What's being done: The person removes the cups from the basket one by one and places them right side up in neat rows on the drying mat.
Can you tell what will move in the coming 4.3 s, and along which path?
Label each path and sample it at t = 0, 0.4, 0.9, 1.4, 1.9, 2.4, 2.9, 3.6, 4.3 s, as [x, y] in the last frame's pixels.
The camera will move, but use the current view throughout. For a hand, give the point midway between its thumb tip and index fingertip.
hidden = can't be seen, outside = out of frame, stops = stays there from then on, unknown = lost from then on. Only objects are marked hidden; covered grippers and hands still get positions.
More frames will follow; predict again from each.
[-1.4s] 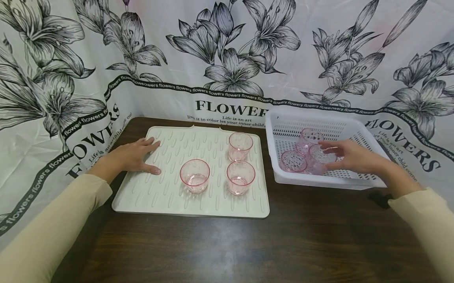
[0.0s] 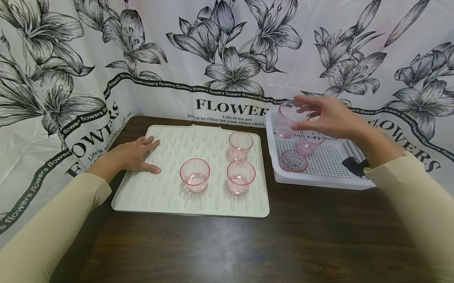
pink transparent cup: [291, 119] [261, 115] [227, 121] [207, 135] [199, 139] [197, 139] [197, 142] [203, 142] [203, 143]
right hand: [289, 112] [257, 107] [221, 116] [200, 130] [191, 134] [189, 133] [189, 136] [195, 130] [242, 96]

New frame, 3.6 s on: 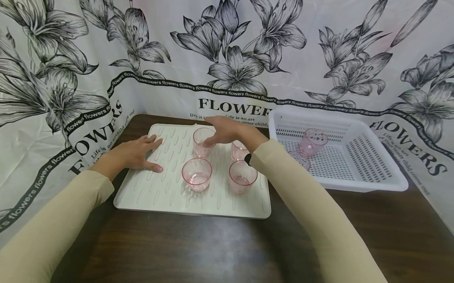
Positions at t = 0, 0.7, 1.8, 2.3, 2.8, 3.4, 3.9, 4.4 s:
pink transparent cup: [313, 141] [313, 141] [313, 141] [312, 141] [310, 142] [314, 132] [311, 121] [296, 113]
right hand: [198, 130] [245, 95] [317, 127] [312, 136] [311, 137] [314, 125] [312, 113] [298, 106]

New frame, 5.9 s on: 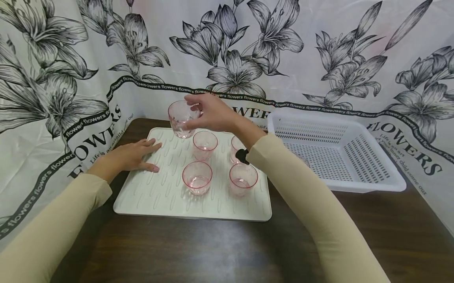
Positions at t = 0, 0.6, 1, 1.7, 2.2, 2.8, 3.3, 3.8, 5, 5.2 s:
pink transparent cup: [184, 119] [171, 133] [167, 138] [169, 141] stops
right hand: [178, 112] [164, 127] [162, 133] [163, 136] [175, 118] [245, 105] [282, 140] [294, 159] [296, 163] [300, 157]

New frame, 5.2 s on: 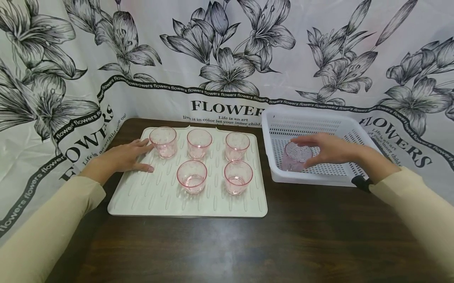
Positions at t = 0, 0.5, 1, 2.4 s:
pink transparent cup: [296, 156] [290, 127] [242, 119] [149, 165]
right hand: [293, 154] [289, 123] [240, 113] [138, 165]

